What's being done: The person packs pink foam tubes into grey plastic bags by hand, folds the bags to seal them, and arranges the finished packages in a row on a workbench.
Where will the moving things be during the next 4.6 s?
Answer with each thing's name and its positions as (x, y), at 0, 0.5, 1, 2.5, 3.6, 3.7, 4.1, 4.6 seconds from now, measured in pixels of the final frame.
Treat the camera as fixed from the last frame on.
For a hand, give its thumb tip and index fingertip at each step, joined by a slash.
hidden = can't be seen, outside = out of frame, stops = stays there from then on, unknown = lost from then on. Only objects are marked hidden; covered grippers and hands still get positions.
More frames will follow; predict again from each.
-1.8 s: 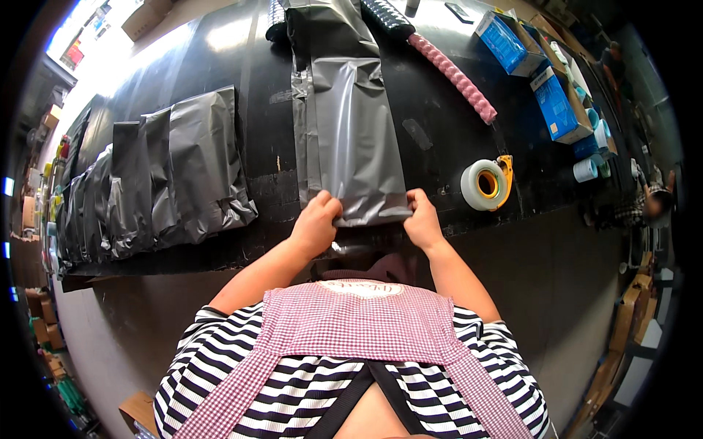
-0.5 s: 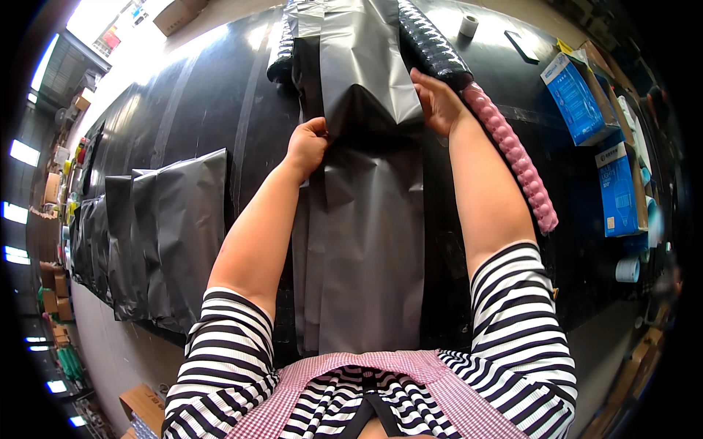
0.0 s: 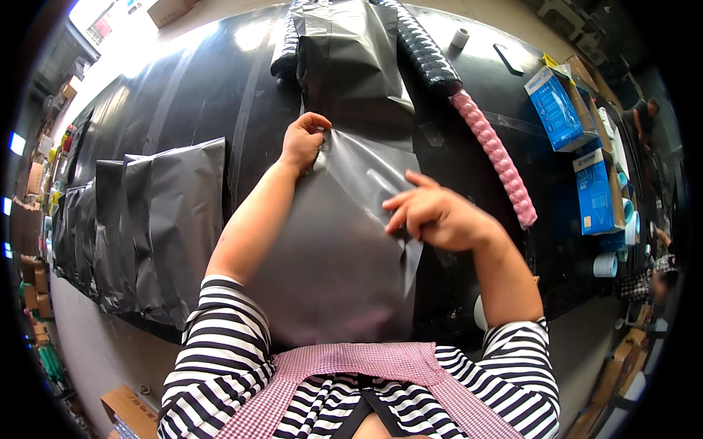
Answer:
grey plastic bag: (343, 236) (357, 264) (368, 283) (367, 282) (371, 294) (371, 295) (370, 297) (370, 279)
left hand: (328, 134)/(331, 129) (328, 219)/(314, 196) (342, 284)/(317, 235) (307, 407)/(302, 404) (330, 358)/(338, 356) (330, 360)/(335, 359) (324, 357)/(325, 360) (332, 338)/(317, 345)
right hand: (421, 227)/(423, 230) (430, 260)/(436, 233) (412, 305)/(434, 276) (408, 356)/(416, 354) (420, 347)/(410, 344) (417, 350)/(406, 349) (406, 357)/(409, 355) (413, 332)/(414, 348)

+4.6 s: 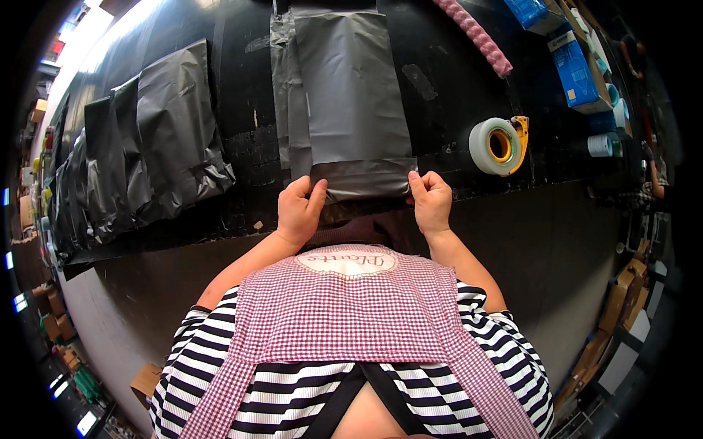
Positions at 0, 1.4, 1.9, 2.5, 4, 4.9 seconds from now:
grey plastic bag: (354, 104) (316, 86) (233, 77) (227, 105) stops
grey plastic bag: hidden hidden (334, 43) (334, 43) (334, 43) (334, 72)
pink foam tube: (477, 33) (477, 33) (477, 33) (465, 11) (525, 125) (461, 137)
left hand: (327, 185)/(312, 199) (361, 205)/(383, 178) (266, 201)/(253, 181) (273, 200)/(270, 185) (329, 166)/(332, 147) (322, 185)/(323, 177)
right hand: (411, 173)/(417, 193) (343, 135)/(372, 102) (244, 113)/(267, 76) (484, 60)/(503, 49) (493, 170)/(463, 135) (456, 174)/(444, 171)

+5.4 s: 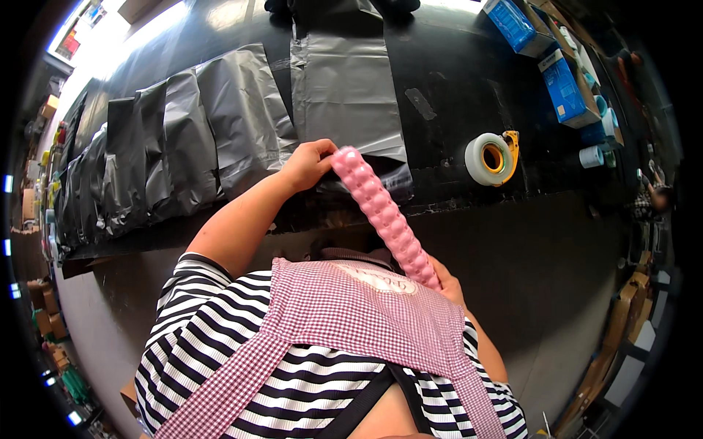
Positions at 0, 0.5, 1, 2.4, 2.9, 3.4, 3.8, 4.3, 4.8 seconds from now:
grey plastic bag: (344, 75) (359, 73) (350, 74) (344, 76) (345, 77) (355, 81) (351, 111) (365, 112) (349, 135)
pink foam tube: (387, 217) (386, 219) (372, 195) hidden hidden hidden hidden hidden hidden
left hand: (336, 160)/(336, 156) (352, 185)/(355, 184) (352, 192)/(353, 190) (305, 50)/(299, 48) (316, 52)/(312, 47) (321, 50)/(315, 41) (321, 54)/(322, 43) (306, 58)/(305, 56) (304, 45)/(317, 58)
right hand: (415, 290)/(423, 256) (388, 266)/(394, 238) (377, 199)/(400, 167) (383, 52)/(388, 49) (380, 32)/(369, 29) outside (405, 112)/(383, 109) (402, 101)/(396, 92) (400, 65)/(396, 72)

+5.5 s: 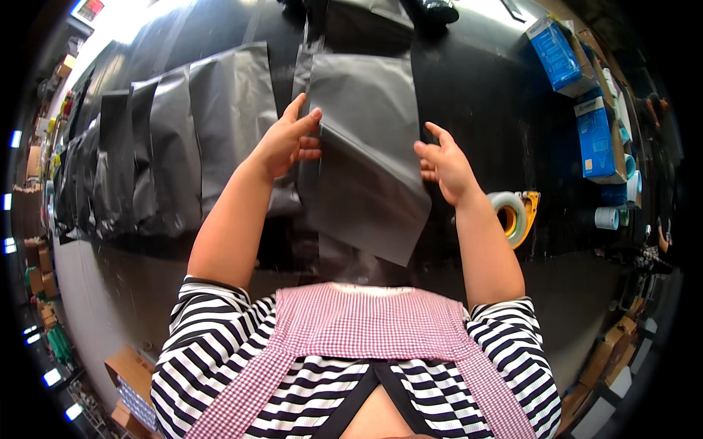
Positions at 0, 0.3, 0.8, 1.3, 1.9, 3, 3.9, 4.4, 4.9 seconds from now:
grey plastic bag: (367, 154) (369, 195) (369, 201) (375, 217) (378, 218) (372, 205) (370, 209) (370, 202) (371, 189)
left hand: (314, 107)/(307, 102) (334, 225)/(298, 168) (337, 247)/(338, 225) (403, 303)/(408, 295) (404, 296)/(403, 293) (243, 331)/(241, 332) (323, 271)/(336, 270) (331, 275)/(327, 275) (329, 252)/(314, 269)
right hand: (413, 146)/(421, 129) (410, 233)/(427, 184) (409, 284)/(411, 273) (406, 295)/(399, 294) (411, 295)/(406, 291) (413, 295)/(412, 296) (415, 269)/(413, 272) (411, 271)/(415, 270) (409, 247)/(420, 263)

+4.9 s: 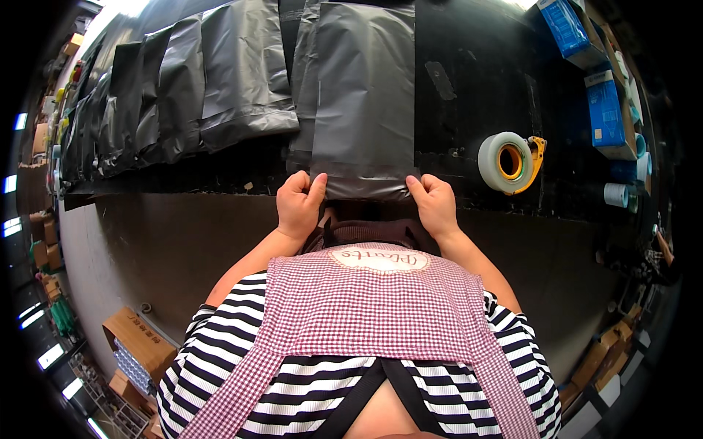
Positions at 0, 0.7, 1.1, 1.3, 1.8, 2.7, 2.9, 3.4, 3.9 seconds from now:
grey plastic bag: (365, 101) (362, 91) (361, 70) (301, 25) (263, 37) (260, 34) (257, 28) stops
grey plastic bag: hidden hidden hidden (385, 34) (357, 37) (377, 30) (388, 44) (389, 43) (383, 49)
left hand: (323, 179)/(307, 197) (369, 180)/(354, 139) (366, 169)/(333, 111) (325, 146)/(291, 86) (273, 102)/(260, 60) (279, 101)/(265, 61) (324, 56)/(344, 34) (326, 53)/(362, 75) (320, 77)/(338, 87)
right hand: (408, 180)/(420, 200) (397, 146)/(413, 130) (352, 137)/(370, 108) (321, 125)/(331, 85) (395, 85)/(405, 89) (416, 107)/(412, 100) (441, 151)/(412, 145) (456, 29)/(415, 25) (417, 117)/(407, 113)

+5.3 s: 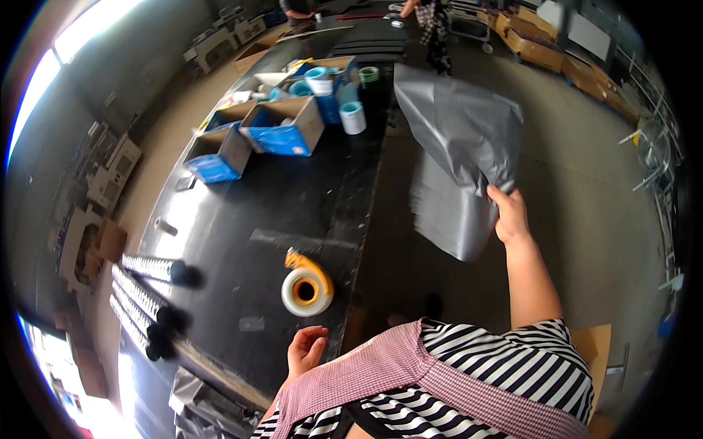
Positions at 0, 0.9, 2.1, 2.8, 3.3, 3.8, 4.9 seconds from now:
grey plastic bag: (464, 159) (509, 163) (493, 60) (521, 59) (475, 32) (447, 40) (457, 45)
left hand: (320, 339)/(319, 328) (415, 140)/(414, 137) (425, 88)/(421, 91) (454, 62)/(450, 66) (448, 50)/(443, 55) (452, 43)/(449, 49) (491, 54)/(492, 60)
right hand: (486, 187)/(483, 181) (514, 186)/(515, 189) (502, 71)/(504, 75) (521, 68)/(521, 72) (485, 41)/(486, 43) (451, 48)/(452, 49) (463, 51)/(464, 53)

